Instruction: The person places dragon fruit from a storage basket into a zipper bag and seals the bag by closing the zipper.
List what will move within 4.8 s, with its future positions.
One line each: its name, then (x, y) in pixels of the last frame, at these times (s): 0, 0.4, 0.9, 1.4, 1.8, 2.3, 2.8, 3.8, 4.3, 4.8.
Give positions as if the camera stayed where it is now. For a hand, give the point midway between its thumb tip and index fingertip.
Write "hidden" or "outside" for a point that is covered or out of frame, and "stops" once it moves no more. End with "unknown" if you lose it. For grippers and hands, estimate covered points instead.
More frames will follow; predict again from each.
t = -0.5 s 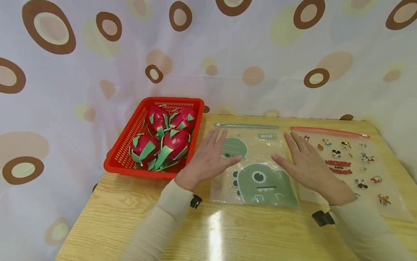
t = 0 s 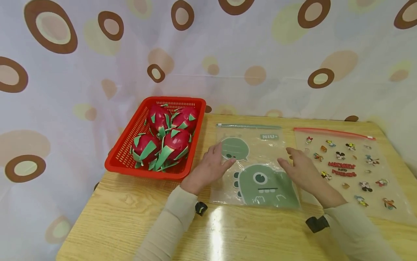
clear zipper bag with green monster print: (253, 165) (253, 166) (254, 171) (254, 170) (256, 171) (262, 160) (269, 147) (274, 122) (254, 126) (248, 137)
left hand: (232, 149) (230, 151) (226, 155) (224, 150) (230, 150) (233, 145) (236, 139) (253, 121) (248, 109) (237, 115)
right hand: (283, 152) (285, 158) (286, 160) (289, 149) (285, 149) (289, 139) (295, 131) (295, 128) (275, 143) (257, 158)

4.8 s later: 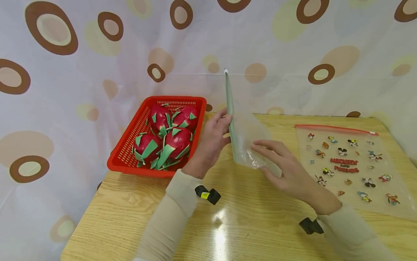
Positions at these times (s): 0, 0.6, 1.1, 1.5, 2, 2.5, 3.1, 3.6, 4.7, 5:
clear zipper bag with green monster print: (249, 134) (248, 145) (252, 151) (254, 153) (254, 155) (254, 152) (252, 149) (249, 153) stops
left hand: (237, 113) (230, 125) (243, 138) (246, 141) (234, 137) (222, 134) (211, 134) (211, 135) (191, 127) (188, 130)
right hand: (258, 155) (245, 161) (244, 144) (247, 144) (259, 142) (274, 135) (287, 134) (273, 137) (258, 138) (256, 138)

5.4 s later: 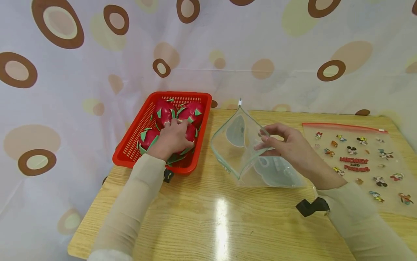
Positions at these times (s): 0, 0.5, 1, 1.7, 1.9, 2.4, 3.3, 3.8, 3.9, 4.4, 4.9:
clear zipper bag with green monster print: (252, 152) (254, 152) (254, 152) (255, 152) (254, 152) (255, 152) (254, 151) (256, 154) (255, 154) (264, 161) (265, 158)
red dragon fruit with green leaves: (186, 136) (188, 136) (189, 135) (191, 131) (190, 128) (195, 119) hidden (241, 115) (242, 116) (250, 139) (249, 142)
left hand: (197, 134) (198, 136) (199, 136) (199, 130) (198, 126) (201, 117) (217, 113) (229, 115) (230, 115) (242, 131) (241, 133)

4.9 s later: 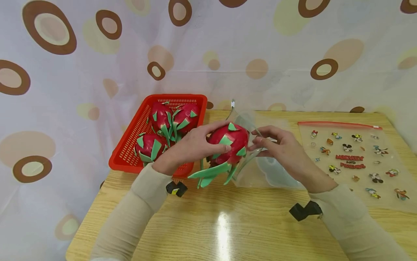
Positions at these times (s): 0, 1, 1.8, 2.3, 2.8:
clear zipper bag with green monster print: (259, 158) (254, 154) (248, 150) (247, 141) (250, 124)
red dragon fruit with green leaves: (227, 144) (224, 148) (237, 158) (248, 157) (251, 153)
left hand: (235, 134) (229, 136) (218, 130) (223, 116) (226, 92)
right hand: (256, 137) (251, 140) (262, 133) (278, 108) (294, 77)

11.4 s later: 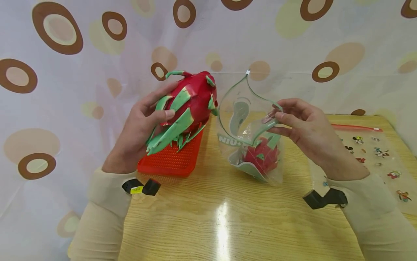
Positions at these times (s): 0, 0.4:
red dragon fruit with green leaves: (190, 102) (209, 92)
left hand: (182, 97) (193, 88)

